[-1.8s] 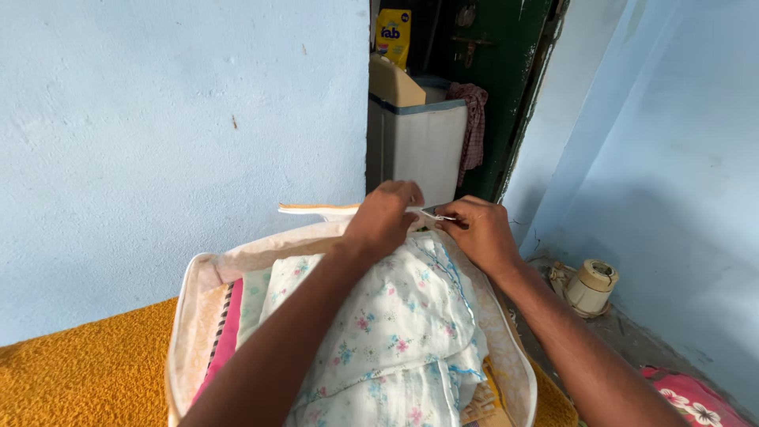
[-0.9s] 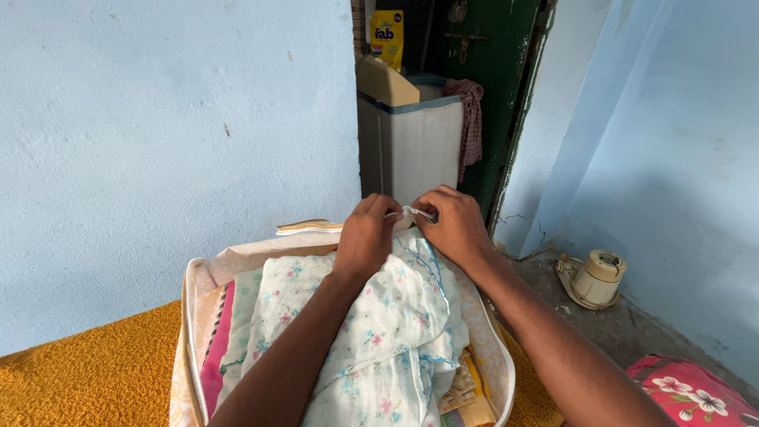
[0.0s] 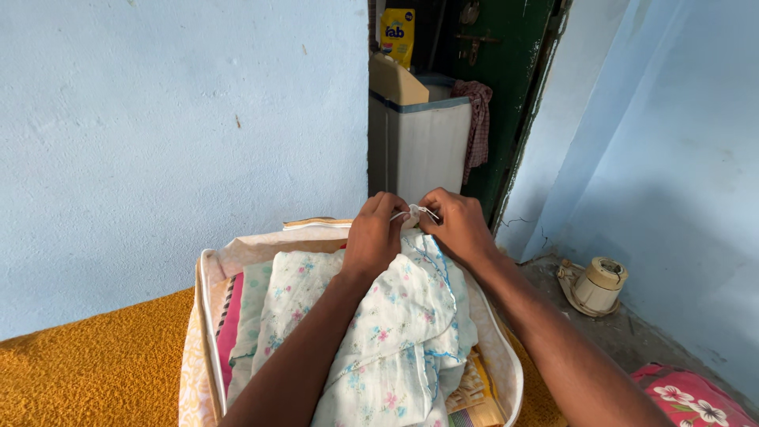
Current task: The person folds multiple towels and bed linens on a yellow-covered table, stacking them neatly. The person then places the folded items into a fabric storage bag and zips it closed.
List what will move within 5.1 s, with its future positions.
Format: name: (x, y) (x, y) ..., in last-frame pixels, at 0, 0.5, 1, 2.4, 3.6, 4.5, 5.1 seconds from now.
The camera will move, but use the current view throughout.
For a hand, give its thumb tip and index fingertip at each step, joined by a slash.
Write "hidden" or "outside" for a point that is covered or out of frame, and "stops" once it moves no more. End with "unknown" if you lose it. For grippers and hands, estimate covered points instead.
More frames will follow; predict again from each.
left hand: (404, 215)/(403, 210) (420, 225)/(422, 213) (415, 222)/(417, 214) (400, 219)/(405, 213) (407, 205)/(392, 216) (416, 188)/(409, 197) (425, 190)/(415, 188)
right hand: (420, 213)/(424, 202) (431, 222)/(433, 198) (437, 230)/(432, 208) (410, 221)/(409, 209) (416, 221)/(417, 211) (431, 221)/(419, 215) (436, 217)/(437, 212)

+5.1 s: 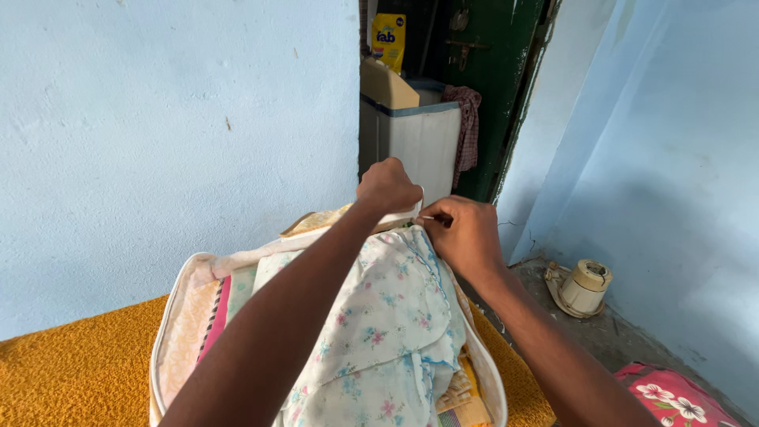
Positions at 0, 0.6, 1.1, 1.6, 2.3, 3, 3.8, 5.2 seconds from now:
yellow patterned fabric storage bag: (332, 332) (329, 331) (337, 338) (333, 323) (331, 320) (326, 355) (315, 347) (333, 368)
left hand: (411, 195)/(401, 192) (331, 225)/(331, 215) (459, 212)/(441, 207) (428, 207)/(409, 195) (465, 290)/(474, 287) (494, 381)/(505, 349) (494, 362)/(477, 356) outside
right hand: (421, 221)/(422, 217) (439, 216)/(441, 209) (443, 219)/(447, 216) (462, 244)/(462, 236) (504, 306)/(502, 297) (510, 353)/(510, 347) (497, 369)/(488, 356) (510, 360)/(493, 336)

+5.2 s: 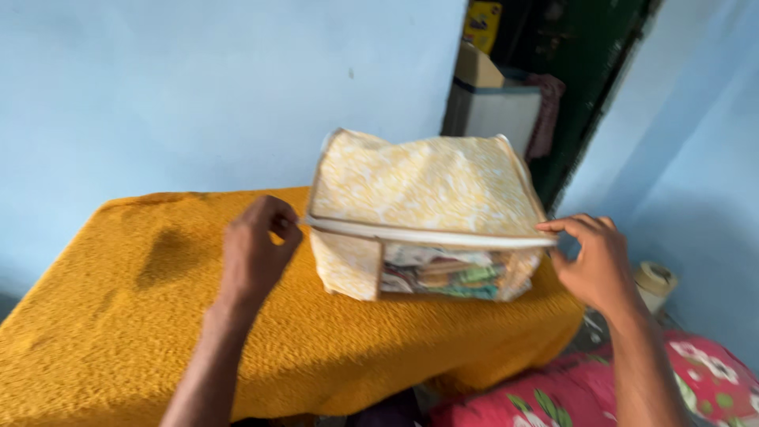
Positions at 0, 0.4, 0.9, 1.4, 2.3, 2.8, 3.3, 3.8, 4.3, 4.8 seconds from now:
yellow patterned fabric storage bag: (427, 216) (401, 204) (389, 207) (384, 203) (439, 211) (346, 179) (285, 227) (261, 223) (270, 224) (273, 224)
left hand: (293, 223)/(287, 214) (298, 212)/(284, 211) (323, 214)/(325, 226) (326, 232)/(330, 251) (331, 173)/(326, 187) (196, 96)/(209, 112) (130, 181)/(143, 198) (265, 235)/(258, 200) (209, 163)/(210, 188) (214, 173)/(210, 191)
right hand: (550, 247)/(540, 224) (313, 228)/(301, 196) (304, 212)/(305, 202) (319, 138)/(321, 133) (510, 183)/(531, 198) (443, 125)/(446, 133) (373, 183)/(385, 179) (277, 218)/(294, 185) (318, 152)/(327, 165) (337, 167)/(344, 180)

